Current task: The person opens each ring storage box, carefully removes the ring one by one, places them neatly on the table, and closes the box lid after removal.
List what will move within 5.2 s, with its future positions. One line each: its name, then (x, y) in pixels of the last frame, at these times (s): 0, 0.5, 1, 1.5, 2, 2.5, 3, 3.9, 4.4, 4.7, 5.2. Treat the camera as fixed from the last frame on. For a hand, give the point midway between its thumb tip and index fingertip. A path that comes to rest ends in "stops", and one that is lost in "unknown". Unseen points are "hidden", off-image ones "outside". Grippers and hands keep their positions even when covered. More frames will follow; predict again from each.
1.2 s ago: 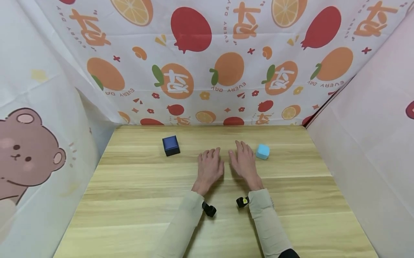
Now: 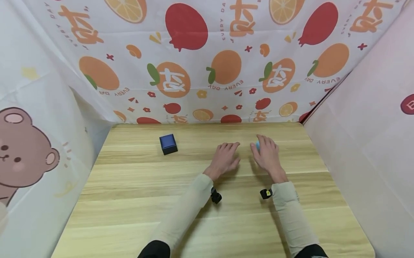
left hand: (229, 151) (237, 150) (242, 149) (245, 149) stops
right hand: (244, 139) (250, 141) (254, 144) (256, 147) (254, 146) (252, 147) stops

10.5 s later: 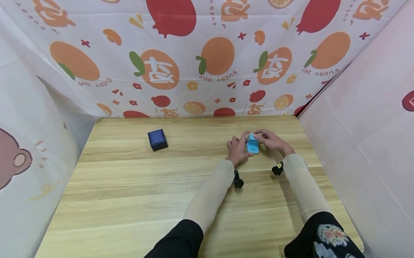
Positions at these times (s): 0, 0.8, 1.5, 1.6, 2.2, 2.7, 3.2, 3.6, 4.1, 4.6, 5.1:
right hand: (243, 134) (244, 133) (245, 133) (246, 134) (251, 130) (250, 129) (251, 133) (250, 139) (247, 146) stops

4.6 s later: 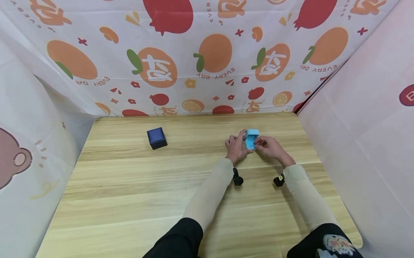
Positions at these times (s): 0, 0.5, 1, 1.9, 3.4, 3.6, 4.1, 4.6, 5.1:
right hand: (244, 146) (244, 146) (244, 147) (244, 146) (246, 143) (246, 143) (246, 141) (247, 139) (248, 138)

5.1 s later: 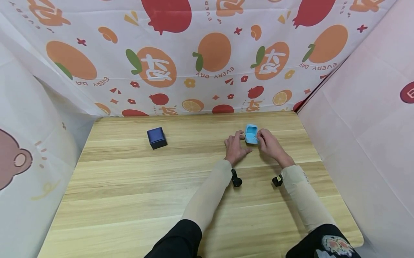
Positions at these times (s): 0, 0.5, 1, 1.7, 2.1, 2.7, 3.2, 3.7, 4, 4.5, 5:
small silver ring: (256, 138) (258, 139) (259, 140) (258, 143) (257, 146) (256, 151) (255, 155) stops
left hand: (238, 140) (237, 140) (234, 142) (232, 143) (232, 144) (232, 145) (232, 146) (232, 147) (231, 147) (230, 146) (223, 138)
right hand: (248, 137) (250, 138) (250, 140) (250, 143) (250, 146) (247, 152) (246, 155) (246, 155) (246, 154) (251, 150) (251, 134)

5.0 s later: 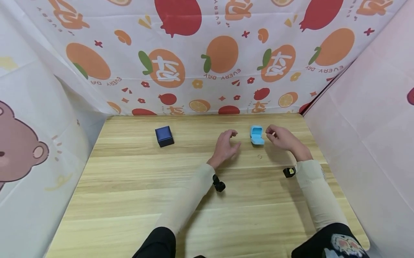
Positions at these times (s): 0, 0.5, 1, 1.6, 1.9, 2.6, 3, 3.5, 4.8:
left hand: (228, 138) (213, 132) (200, 131) (188, 131) (179, 132) (156, 134) (149, 138) (146, 140) (146, 137)
right hand: (256, 135) (242, 128) (229, 126) (212, 125) (201, 127) (184, 130) (175, 131) (167, 133) (159, 133)

